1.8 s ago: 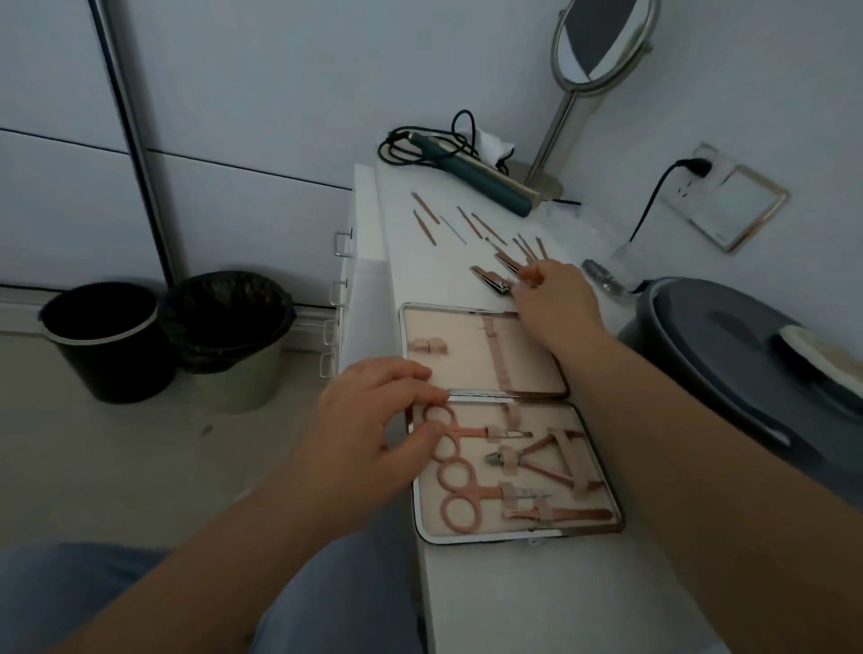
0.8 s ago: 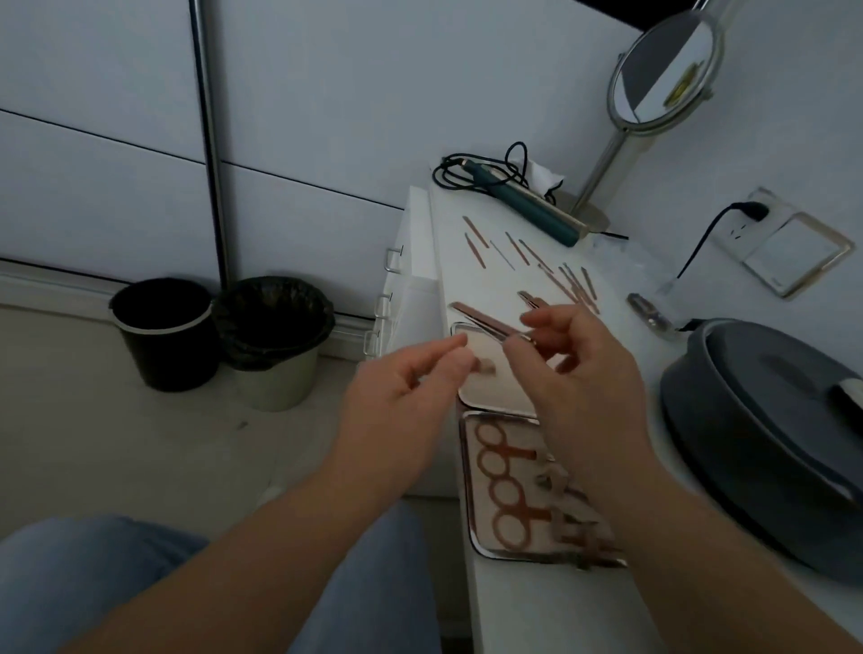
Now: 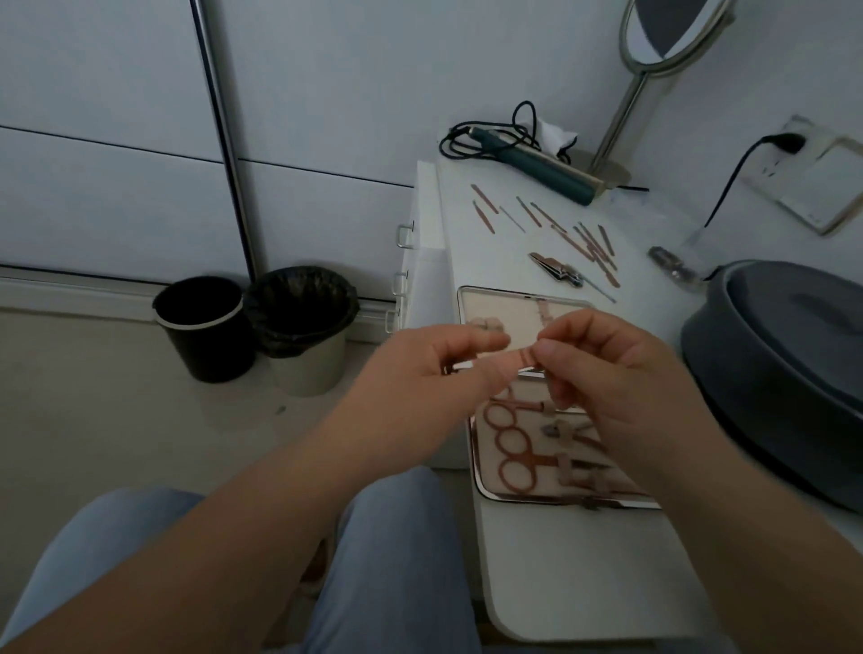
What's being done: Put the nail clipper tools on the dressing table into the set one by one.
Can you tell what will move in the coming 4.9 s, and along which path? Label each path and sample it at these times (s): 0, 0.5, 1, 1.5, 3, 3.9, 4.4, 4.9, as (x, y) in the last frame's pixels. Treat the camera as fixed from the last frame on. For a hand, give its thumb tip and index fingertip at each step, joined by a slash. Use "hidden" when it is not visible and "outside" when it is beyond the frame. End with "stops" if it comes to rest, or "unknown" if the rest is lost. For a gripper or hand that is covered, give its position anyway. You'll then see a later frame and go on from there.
large rose-gold nail clipper: (507, 359) (525, 368) (506, 382) (521, 381) (567, 390) (584, 387) stops
left hand: (522, 359)/(528, 339) (536, 373)/(541, 342) (513, 382)/(512, 358) (532, 382)/(530, 359) (547, 394)/(552, 353) (529, 403)/(525, 383) (526, 429)/(532, 386) (497, 354)/(510, 342)
right hand: (525, 346)/(529, 348) (565, 375)/(563, 362) (593, 363)/(595, 361) (596, 364)/(595, 368) (578, 385)/(569, 373) (542, 387)/(541, 380) (552, 399)/(555, 386) (593, 259)/(589, 261)

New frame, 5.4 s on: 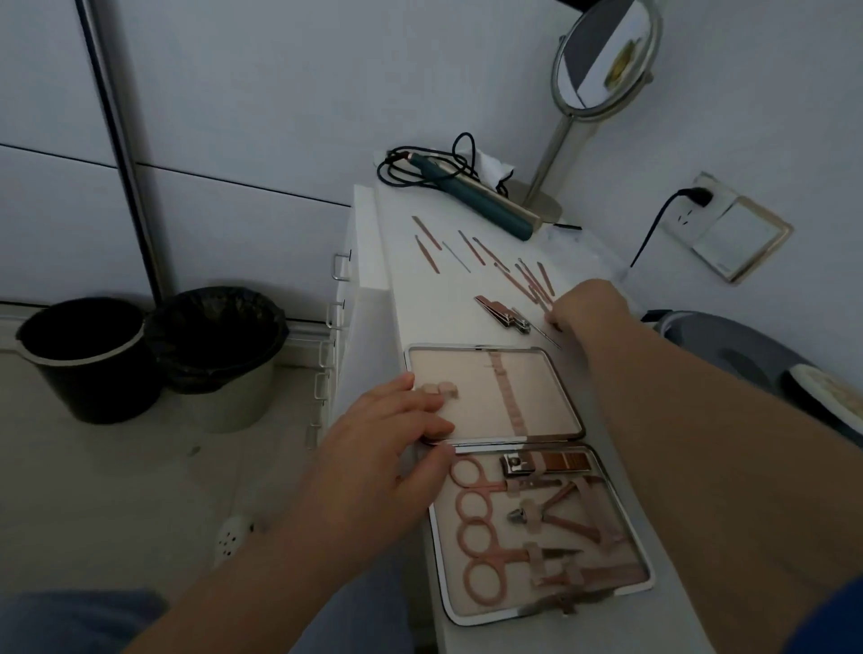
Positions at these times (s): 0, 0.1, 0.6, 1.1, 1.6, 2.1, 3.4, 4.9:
nail file with rose-gold handle: (537, 291) (534, 293) (536, 309) (540, 285) (583, 413) (594, 438) (492, 431) (505, 444)
left hand: (452, 447)/(458, 427) (456, 451)/(457, 429) (454, 453)/(460, 431) (453, 452)/(460, 429) (516, 411)/(526, 404) (518, 420)/(527, 400) (456, 409)/(421, 318) (469, 453)/(477, 436)
right hand: (562, 315)/(570, 322) (560, 319)/(568, 324) (545, 313)/(558, 321) (537, 306)/(523, 299) (498, 396)/(493, 414) (549, 374)/(553, 395) (556, 392)/(560, 391) (532, 431)/(535, 438)

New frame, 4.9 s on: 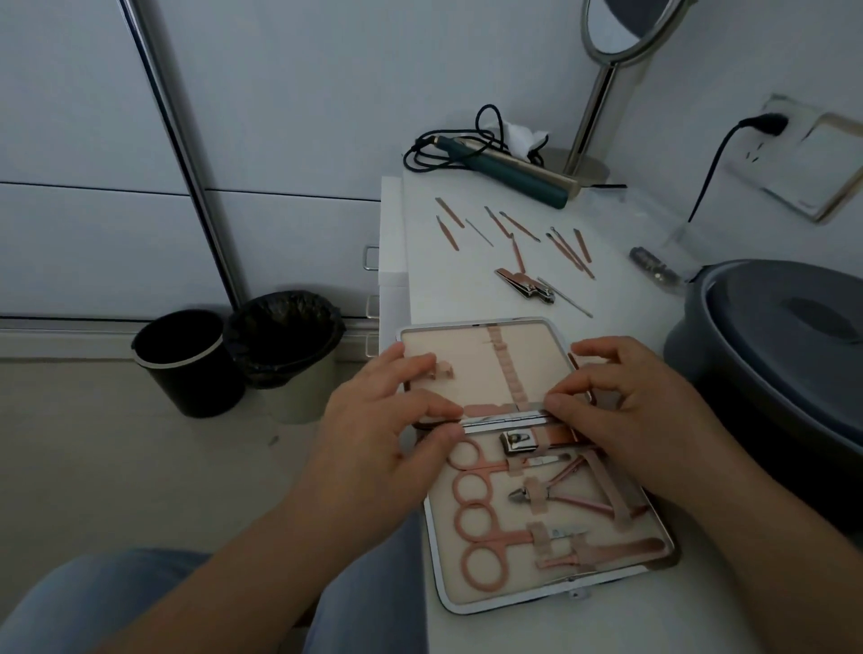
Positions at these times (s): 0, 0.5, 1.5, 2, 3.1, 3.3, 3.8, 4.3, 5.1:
flat rose-gold chisel tool: (449, 212) (449, 212) (449, 212) (447, 213) (399, 242) (416, 295) (418, 379) (497, 411) (549, 420)
left hand: (464, 422)/(473, 405) (463, 415)/(505, 397) (427, 367)/(450, 350) (422, 363)/(447, 341) (426, 354)/(440, 319) (394, 315)/(421, 296) (417, 357)/(422, 389) (477, 406)/(482, 421) (455, 434)/(492, 416)
right hand: (540, 401)/(541, 406) (536, 417)/(527, 419) (462, 231)/(459, 239) (456, 215)/(462, 221) (399, 258)/(398, 279) (409, 307)/(405, 331) (434, 373)/(435, 385) (501, 388)/(501, 412) (609, 402)/(594, 414)

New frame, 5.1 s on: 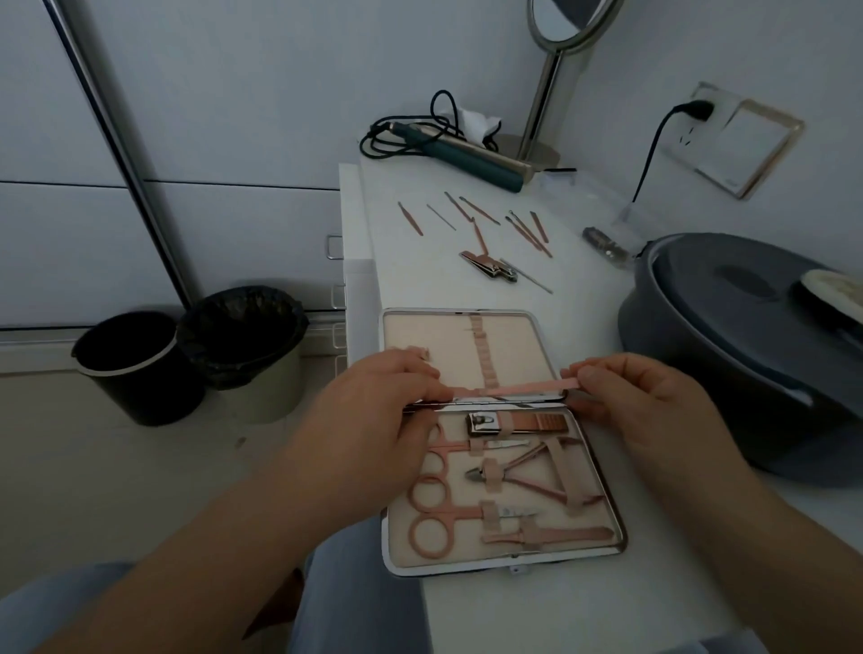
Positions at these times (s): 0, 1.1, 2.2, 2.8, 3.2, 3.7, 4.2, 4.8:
flat rose-gold chisel tool: (519, 388) (537, 410) (490, 419) (489, 410) stops
rose-gold slanted blade tool: (539, 227) (539, 227) (539, 227) (539, 227) (539, 227) (526, 220) (532, 224) (503, 215)
open pink manicure case: (484, 418) (481, 445) stops
left hand: (434, 407)/(467, 387) (470, 425)/(486, 392) (470, 438)/(495, 383) (459, 434)/(484, 378) (412, 362)/(431, 335) (387, 359)/(422, 348) (385, 357)/(419, 348) (362, 429)/(396, 412)
right hand: (573, 366)/(560, 378) (569, 396)/(583, 425) (480, 402)/(482, 408) (501, 398)/(500, 409) (484, 241)/(476, 233) (528, 226)/(526, 222) (533, 240)/(538, 241) (498, 236)/(497, 241)

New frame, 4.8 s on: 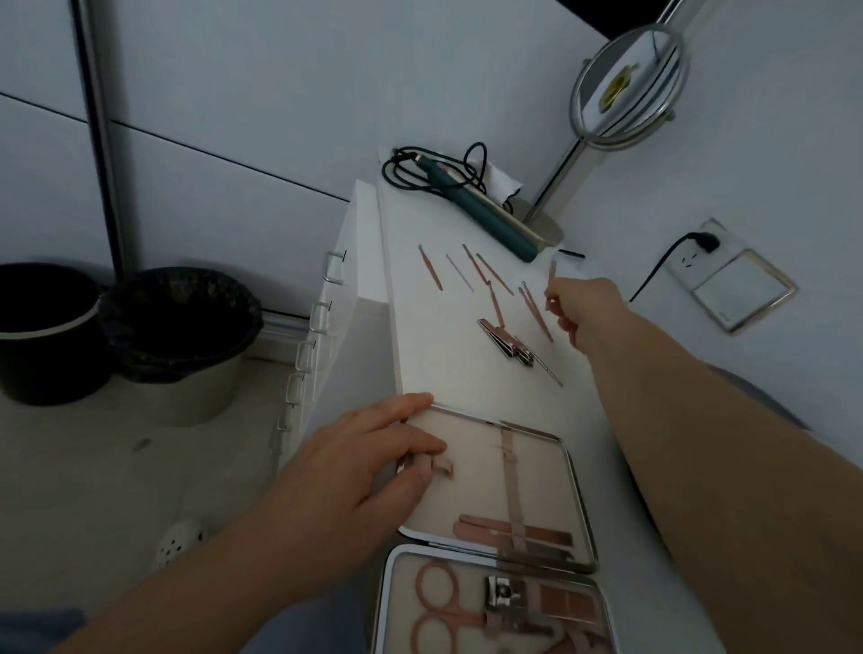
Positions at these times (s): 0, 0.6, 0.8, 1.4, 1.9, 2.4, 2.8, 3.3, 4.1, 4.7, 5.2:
rose-gold slanted blade tool: (552, 279) (524, 332) (543, 382) (574, 455) (605, 469) (585, 470) (577, 467) (569, 465) (558, 466) (551, 463) (542, 462)
left hand: (440, 474)/(462, 459) (526, 400)/(535, 408) (519, 432)/(525, 453) (527, 435)/(530, 457) (530, 450)/(540, 431) (535, 476)/(530, 460) (531, 479)/(530, 464) (559, 476)/(562, 436) (563, 482)/(555, 439) (562, 482)/(552, 444) (543, 479)/(538, 441)
right hand: (545, 298)/(545, 303) (503, 377)/(486, 393) (539, 409)/(521, 396) (592, 441)/(607, 427) (631, 461)/(634, 458) (613, 468)/(613, 463) (606, 465)/(604, 452) (595, 467)/(598, 458) (556, 455)/(572, 475) (581, 476)/(556, 460) (570, 478)/(548, 449)

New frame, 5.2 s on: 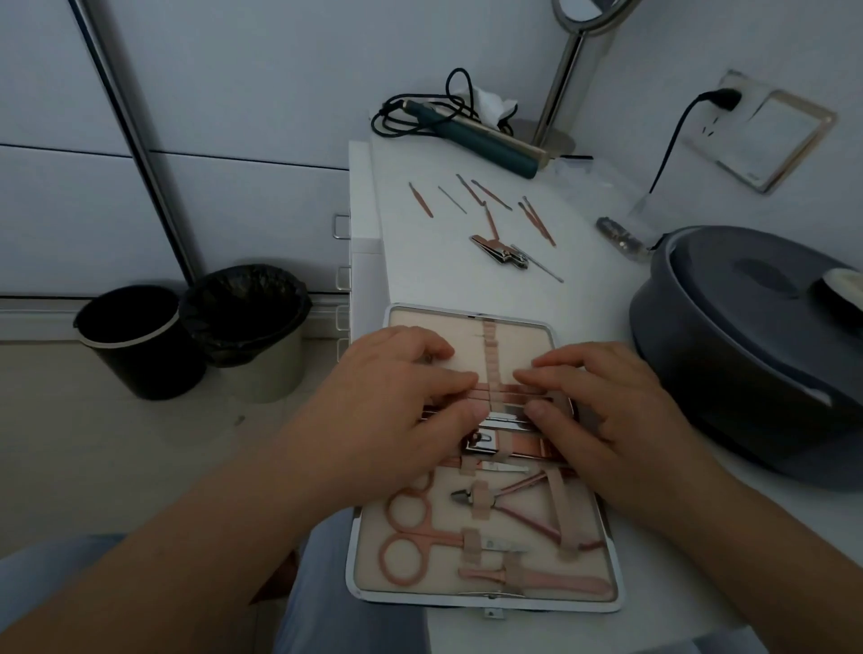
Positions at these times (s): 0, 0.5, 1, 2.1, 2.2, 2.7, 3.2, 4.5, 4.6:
rose-gold slanted blade tool: (500, 388) (483, 388) (503, 390) stops
tapered rose-gold cuticle pick: (421, 200) (421, 200) (421, 200) (421, 200) (421, 200) (417, 197) (398, 208) (529, 375) (538, 374)
left hand: (486, 402)/(493, 367) (475, 395)/(484, 372) (414, 333)/(428, 340) (392, 340)/(417, 342) (392, 340)/(413, 333) (391, 339)/(412, 330) (393, 329)/(416, 315) (508, 357)/(516, 368) (495, 357)/(508, 355)
right hand: (527, 400)/(508, 375) (513, 401)/(494, 393) (475, 285)/(472, 288) (479, 221)/(480, 224) (478, 219)/(476, 217) (445, 200)/(442, 208) (411, 223)/(423, 246) (548, 358)/(551, 379) (579, 359)/(585, 390)

